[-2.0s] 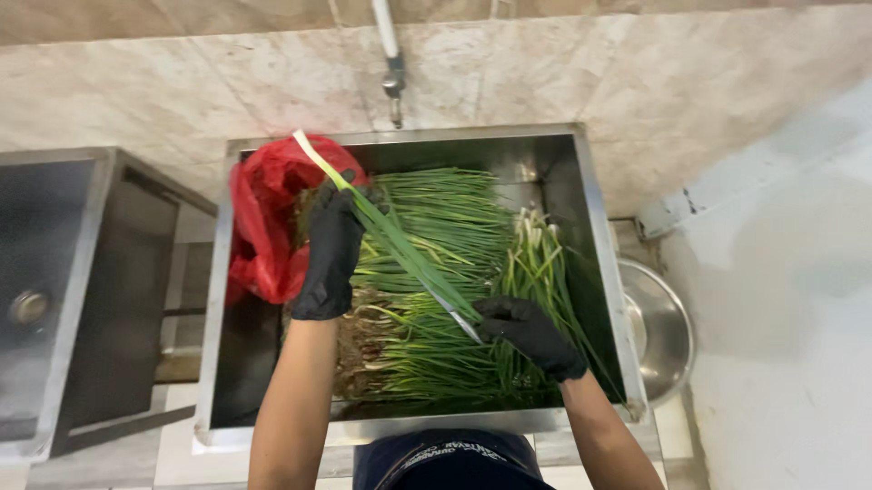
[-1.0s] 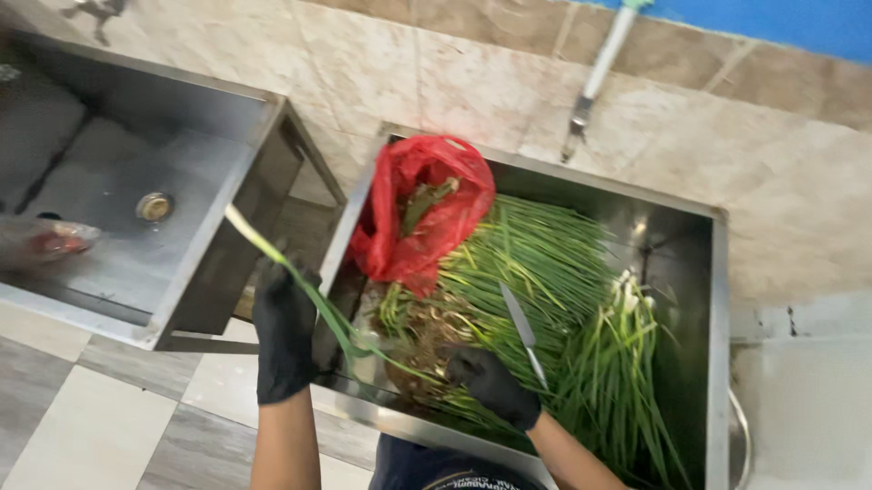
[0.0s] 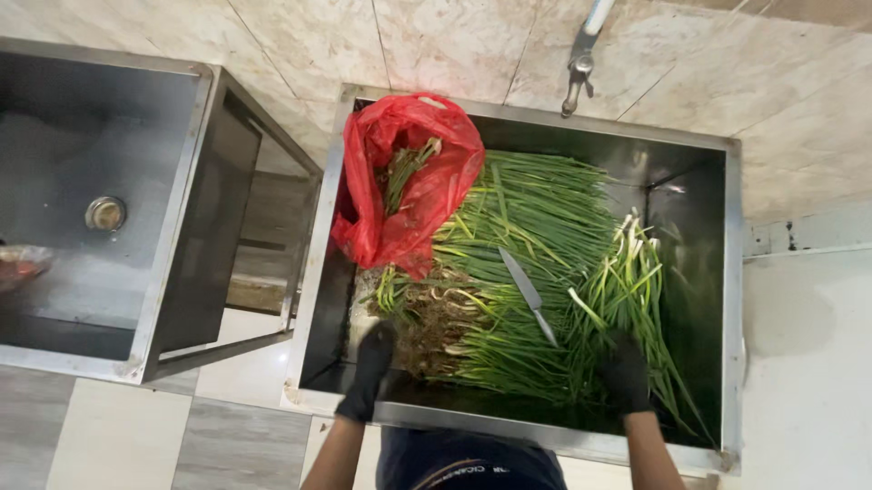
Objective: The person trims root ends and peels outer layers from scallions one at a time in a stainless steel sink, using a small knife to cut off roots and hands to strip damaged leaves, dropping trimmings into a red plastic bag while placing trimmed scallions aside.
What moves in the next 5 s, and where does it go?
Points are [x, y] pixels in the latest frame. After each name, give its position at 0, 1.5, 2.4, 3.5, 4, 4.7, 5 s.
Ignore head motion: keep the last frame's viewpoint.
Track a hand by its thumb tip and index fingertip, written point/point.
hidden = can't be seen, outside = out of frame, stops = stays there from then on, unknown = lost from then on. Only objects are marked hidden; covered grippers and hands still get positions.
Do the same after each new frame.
small kitchen knife: [529, 294] [529, 303] [565, 196] [463, 160] [408, 234] [473, 212] [504, 280]
single scallion: [602, 327] [583, 320] stops
bunch of scallions: [398, 289] [365, 308] [485, 260] [425, 260] [408, 271] [400, 273] [392, 276]
left hand: [390, 324]/[393, 319] [350, 334]/[343, 316] [502, 259]/[500, 224] [440, 249]/[427, 218] [430, 243]/[425, 244] [415, 244]/[410, 248] [407, 243]/[401, 250]
right hand: [597, 346]/[606, 331] [521, 328]/[530, 322] [499, 244]/[500, 228] [460, 187]/[464, 202] [444, 265]/[455, 270] [493, 249]/[502, 252] [501, 285]/[504, 295]

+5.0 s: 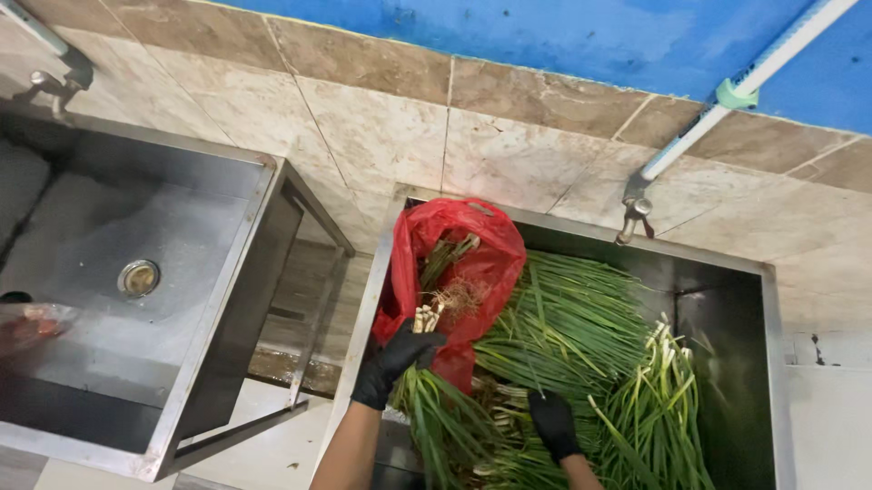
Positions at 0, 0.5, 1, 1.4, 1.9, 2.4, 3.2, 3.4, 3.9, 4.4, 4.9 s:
small kitchen knife: [537, 384] [433, 331] [512, 326] [537, 403] stops
red plastic bag: [452, 272] [452, 272] [452, 272] [452, 272] [449, 283] [451, 280] [455, 302] stops
bunch of scallions: [426, 374] [434, 384] [435, 383] [411, 412] [384, 455] [353, 460] [436, 365] [475, 363] [509, 345] [525, 366] [434, 341]
left hand: [441, 337]/[434, 343] [441, 326]/[442, 331] [445, 338]/[430, 349] [394, 352]/[395, 364] [356, 437]/[351, 436] [318, 430]/[315, 447] [432, 308]/[443, 315] [472, 323]/[493, 314] [529, 317]/[531, 300] [520, 308]/[526, 293] [470, 304]/[465, 297]
right hand: [528, 383]/[530, 393] [468, 343]/[475, 335] [524, 355]/[531, 360] [522, 437]/[535, 441] [470, 318]/[472, 322] [477, 309]/[484, 315] [431, 406]/[442, 363] [466, 391]/[465, 357] [551, 391]/[560, 361] [564, 357]/[560, 348] [624, 306]/[610, 307]

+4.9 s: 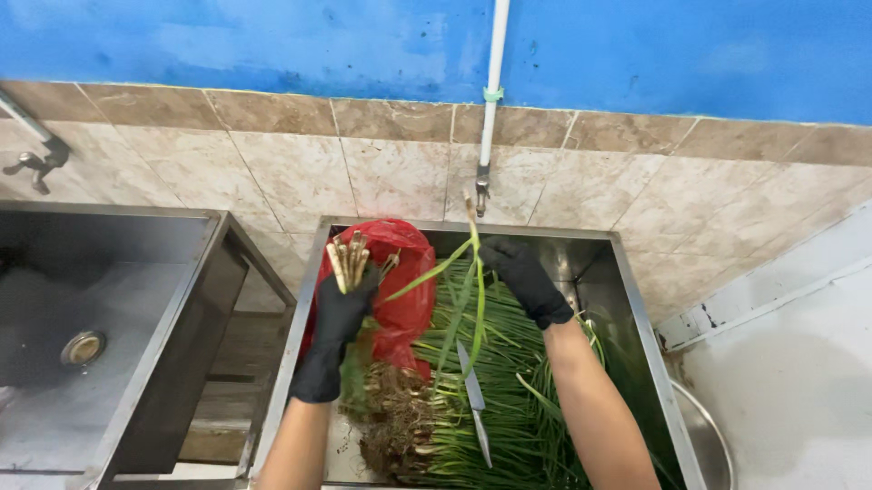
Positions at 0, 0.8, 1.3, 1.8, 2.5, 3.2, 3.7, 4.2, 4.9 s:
bunch of scallions: [352, 310] [376, 311] [369, 305] [356, 323] [366, 331] [319, 393] [330, 349] [309, 315] [298, 318]
single scallion: [476, 265] [406, 285] [404, 282] [379, 315] [387, 304] [334, 369] [335, 315] [337, 286] [331, 293]
left hand: [374, 275]/[372, 274] [403, 281]/[398, 259] [400, 291]/[394, 266] [374, 295]/[373, 293] [386, 302]/[382, 308] [327, 368]/[328, 364] [321, 313]/[332, 306] [299, 258]/[303, 264] [272, 256]/[287, 251]
right hand: [481, 254]/[476, 260] [417, 270]/[405, 274] [415, 286]/[411, 287] [475, 232]/[472, 236] [398, 297]/[403, 301] [390, 250]/[387, 237] [373, 341]/[366, 339] [440, 311]/[411, 324] [462, 352]/[446, 345]

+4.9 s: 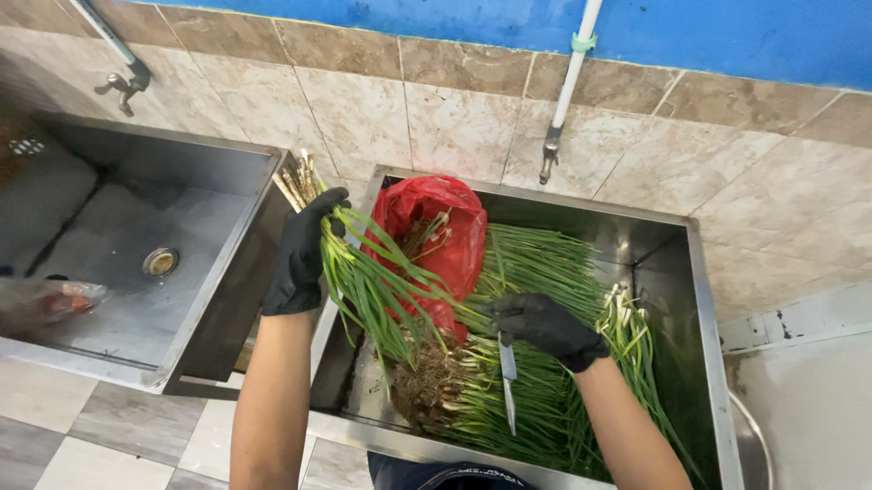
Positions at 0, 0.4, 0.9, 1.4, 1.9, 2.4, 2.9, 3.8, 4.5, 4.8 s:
bunch of scallions: [347, 265] [352, 269] [347, 270] [339, 271] [348, 309] [441, 308] [466, 306] [458, 280] [432, 312] [397, 341]
single scallion: [381, 245] [370, 242] [391, 241] [387, 253] [372, 276] [636, 333] hidden hidden hidden hidden
scallion with split white stem: hidden hidden hidden hidden hidden hidden hidden [490, 231] [450, 267] [419, 293]
left hand: [327, 200]/[342, 197] [366, 213]/[372, 211] [365, 209]/[367, 211] [343, 213]/[346, 217] [372, 263]/[370, 264] [431, 243]/[446, 254] [473, 248]/[484, 245] [489, 243]/[489, 231] [453, 279]/[453, 278] [415, 304]/[418, 306]
right hand: [506, 324]/[491, 314] [431, 300]/[435, 267] [479, 298]/[467, 310] [490, 334]/[478, 340] [417, 255]/[411, 238] [634, 330]/[641, 315] [468, 279]/[480, 270] [499, 210]/[491, 206] [475, 246]/[473, 249] [481, 191]/[485, 191]

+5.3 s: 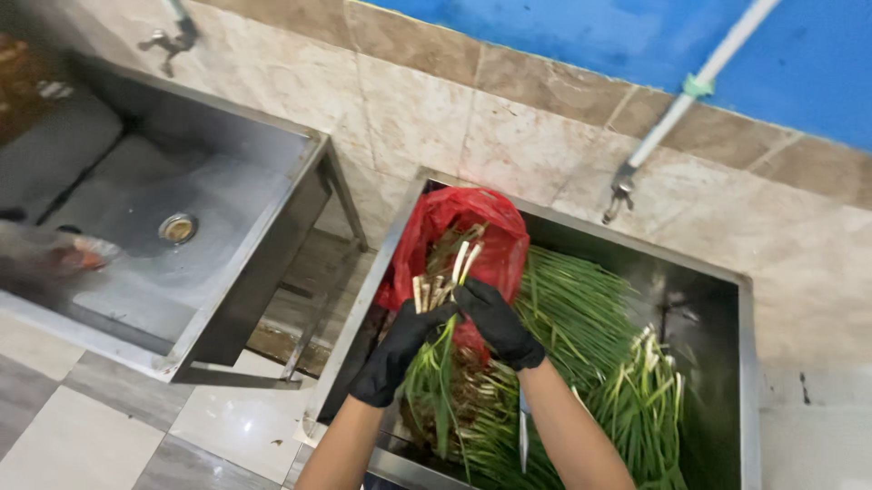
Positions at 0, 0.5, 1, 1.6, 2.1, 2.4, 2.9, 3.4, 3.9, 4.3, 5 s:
bunch of scallions: [431, 351] [454, 355] [477, 356] [482, 342] [476, 330] [474, 322] [435, 333] [418, 322] [468, 346] [484, 304] [472, 307]
scallion with split white stem: [455, 293] [611, 251] [679, 223] [674, 223] [680, 239] [657, 258] [730, 369] [740, 456] hidden hidden hidden
left hand: [451, 304]/[453, 306] [483, 315]/[498, 312] [510, 315]/[519, 316] [523, 305]/[520, 307] [504, 288]/[502, 297] [500, 278]/[491, 292] [452, 267]/[447, 274] [437, 256]/[431, 267] [494, 292]/[505, 292] [484, 257]/[506, 260] [473, 257]/[494, 250]
right hand: [461, 294]/[451, 296] [683, 187]/[643, 183] [808, 149]/[757, 139] [786, 166]/[744, 157] [790, 180]/[743, 176] [745, 217]/[711, 213] [810, 361]/[773, 340] [766, 418]/[750, 416] [531, 375]/[538, 343] [470, 340]/[482, 305] [540, 270]/[527, 263]

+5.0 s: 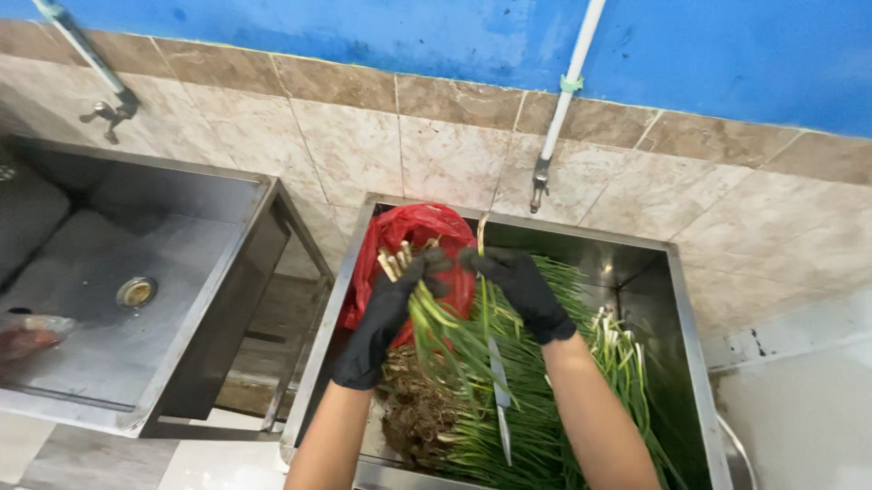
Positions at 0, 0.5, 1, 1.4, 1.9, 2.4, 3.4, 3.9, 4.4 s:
bunch of scallions: [425, 310] [413, 312] [358, 353] [370, 342] [364, 319] [377, 313] [450, 306] [412, 315] [431, 308]
single scallion: [484, 293] [439, 297] [375, 328] [391, 311] [401, 274] [420, 276] hidden hidden hidden
single scallion: hidden hidden hidden hidden hidden hidden hidden [488, 279] [462, 258]
left hand: [418, 264]/[437, 255] [443, 275]/[440, 258] [369, 309]/[366, 308] [380, 282]/[384, 287] [374, 251]/[376, 254] [390, 244]/[390, 251] [453, 252]/[463, 274] [422, 260]/[425, 261] [457, 257]/[455, 263]
right hand: [476, 263]/[465, 260] [455, 260]/[455, 266] [437, 217]/[436, 213] [401, 323]/[388, 309] [470, 303]/[444, 316] [484, 327]/[463, 333] [461, 322]/[473, 308] [488, 278]/[484, 277] [467, 263]/[462, 245]

